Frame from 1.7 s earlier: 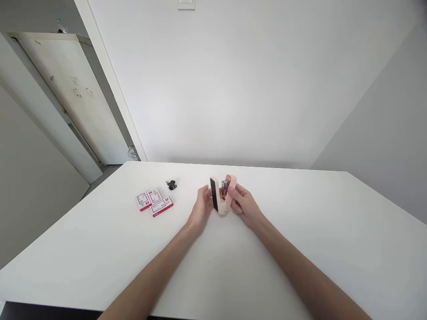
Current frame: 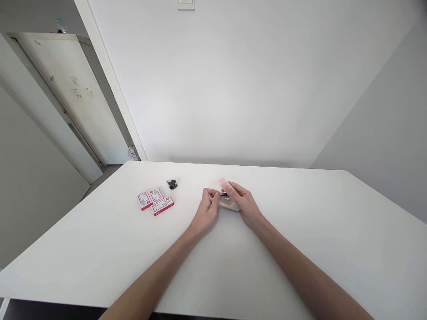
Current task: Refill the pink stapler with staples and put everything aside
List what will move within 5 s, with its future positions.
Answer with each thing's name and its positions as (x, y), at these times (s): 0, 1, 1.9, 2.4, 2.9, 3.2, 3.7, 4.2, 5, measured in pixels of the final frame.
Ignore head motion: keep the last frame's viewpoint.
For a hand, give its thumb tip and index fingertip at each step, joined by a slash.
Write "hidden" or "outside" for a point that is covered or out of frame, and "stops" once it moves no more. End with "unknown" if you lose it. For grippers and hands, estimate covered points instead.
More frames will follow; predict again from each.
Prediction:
red and white staple box: (163, 206) (163, 206) (163, 206) (163, 206) (163, 206) (163, 206) (163, 206) (168, 204) (180, 200)
left hand: (220, 191)/(218, 197) (224, 195)/(221, 199) (227, 204)/(222, 193) (220, 203)/(219, 195) (221, 201)/(221, 195) (222, 197)/(220, 191) (209, 191)/(210, 185) (174, 207)/(172, 193) (174, 195)/(183, 194)
right hand: (227, 187)/(221, 184) (234, 182)/(227, 182) (248, 175)/(243, 174) (252, 177)/(252, 179) (256, 183)/(254, 182) (256, 183)/(254, 182) (238, 191)/(234, 192) (224, 207)/(221, 212) (217, 219)/(213, 224)

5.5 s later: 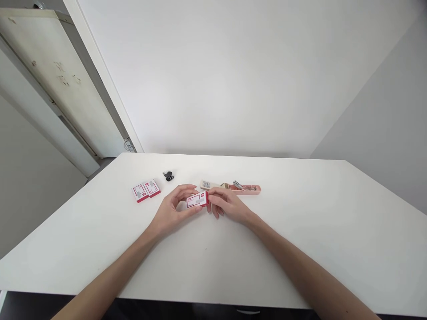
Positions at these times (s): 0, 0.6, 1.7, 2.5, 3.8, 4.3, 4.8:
left hand: (201, 208)/(196, 189) (204, 211)/(200, 195) (188, 199)/(194, 189) (192, 204)/(199, 195) stops
right hand: (209, 195)/(207, 204) (207, 202)/(208, 208) (214, 191)/(207, 193) stops

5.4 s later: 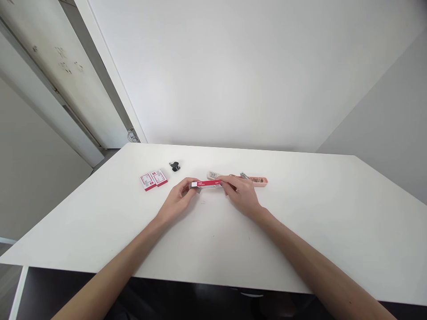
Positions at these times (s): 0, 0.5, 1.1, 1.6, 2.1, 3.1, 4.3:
red and white staple box: (208, 183) (213, 179) (208, 184) (209, 185) (190, 178) hidden (171, 181)
small strip of staples: hidden (197, 200) (197, 200) (197, 200) (197, 200) (197, 200) (206, 192)
left hand: (198, 188)/(202, 186) (194, 180)/(204, 190) (197, 181)/(203, 189) (198, 183)/(201, 178) (191, 185)/(189, 173) (202, 204)/(199, 195) (206, 193)/(207, 195)
right hand: (224, 180)/(215, 184) (225, 177)/(218, 179) (218, 181)/(213, 184) (217, 183)/(213, 189) (217, 184)/(210, 179) (213, 191)/(210, 192) (207, 197)/(200, 195)

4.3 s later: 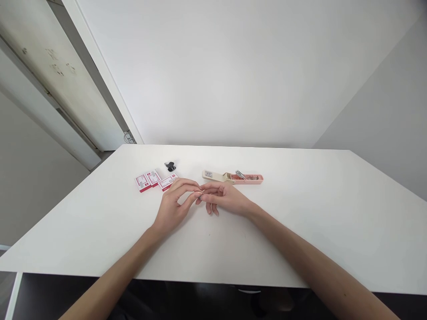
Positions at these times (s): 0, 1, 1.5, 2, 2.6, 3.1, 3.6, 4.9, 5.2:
pink stapler: (233, 178) (219, 175) (218, 174) (217, 174) (218, 175) (217, 175) (217, 175) (222, 177) (222, 180)
small strip of staples: (201, 192) (233, 161) (228, 166) (226, 167) (227, 167) (226, 168) (226, 168) hidden hidden
left hand: (200, 192)/(202, 194) (203, 180)/(202, 174) (201, 181)/(201, 176) (202, 181)/(201, 177) (202, 181)/(201, 178) (202, 182)/(202, 178) (202, 181)/(202, 178) (206, 186)/(204, 177) (211, 191)/(209, 181)
right hand: (201, 197)/(195, 195) (236, 162)/(231, 162) (233, 167)/(227, 168) (231, 167)/(227, 168) (232, 167)/(228, 168) (233, 167)/(227, 170) (233, 168)/(226, 171) (232, 162)/(230, 156) (225, 169)/(221, 162)

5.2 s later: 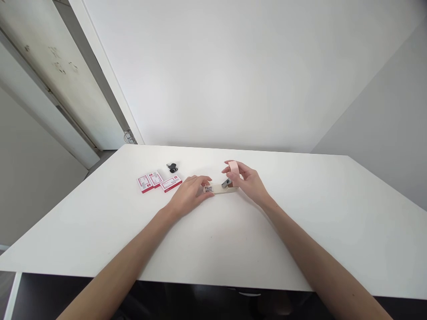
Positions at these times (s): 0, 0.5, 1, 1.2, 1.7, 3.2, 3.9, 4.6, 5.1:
pink stapler: (225, 182) (219, 184) (218, 185) (222, 182) (224, 179) (222, 180) (222, 190) stops
red and white staple box: (171, 183) (171, 183) (171, 183) (171, 183) (163, 183) (196, 184) (205, 192) (214, 206) (214, 206)
left hand: (213, 194)/(211, 184) (217, 198)/(212, 177) (216, 196)/(211, 174) (213, 194)/(208, 175) (193, 181)/(189, 169) (201, 188)/(199, 167) (208, 185)/(202, 186) (191, 180)/(191, 179) (162, 188)/(153, 174)
right hand: (228, 172)/(224, 165) (218, 185)/(215, 175) (216, 190)/(211, 175) (218, 186)/(215, 174) (222, 182)/(219, 170) (216, 193)/(221, 162) (221, 179)/(222, 170) (220, 182)/(219, 178) (224, 176)/(221, 175)

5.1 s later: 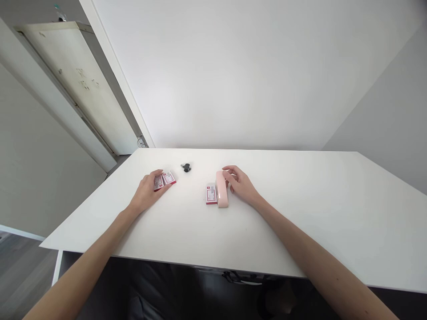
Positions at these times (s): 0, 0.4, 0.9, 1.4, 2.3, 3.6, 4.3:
red and white staple box: (159, 182) (191, 193) (203, 188) (211, 189) stops
red and white staple box: (169, 179) (203, 191) (212, 190) (213, 199) stops
black binder clip: (186, 167) (186, 167) (186, 167) (186, 167) (186, 167) (211, 177) (208, 180)
left hand: (171, 185)/(163, 172) (202, 201)/(197, 182) (215, 200)/(206, 169) (205, 180)/(203, 178) (214, 183)/(210, 189) (195, 187)/(211, 174) (182, 179)/(185, 165)
right hand: (224, 172)/(223, 172) (226, 169)/(224, 173) (225, 170)/(222, 174) (225, 169)/(222, 175) (220, 176)/(219, 179) (225, 169)/(222, 178) (211, 174)/(209, 170)

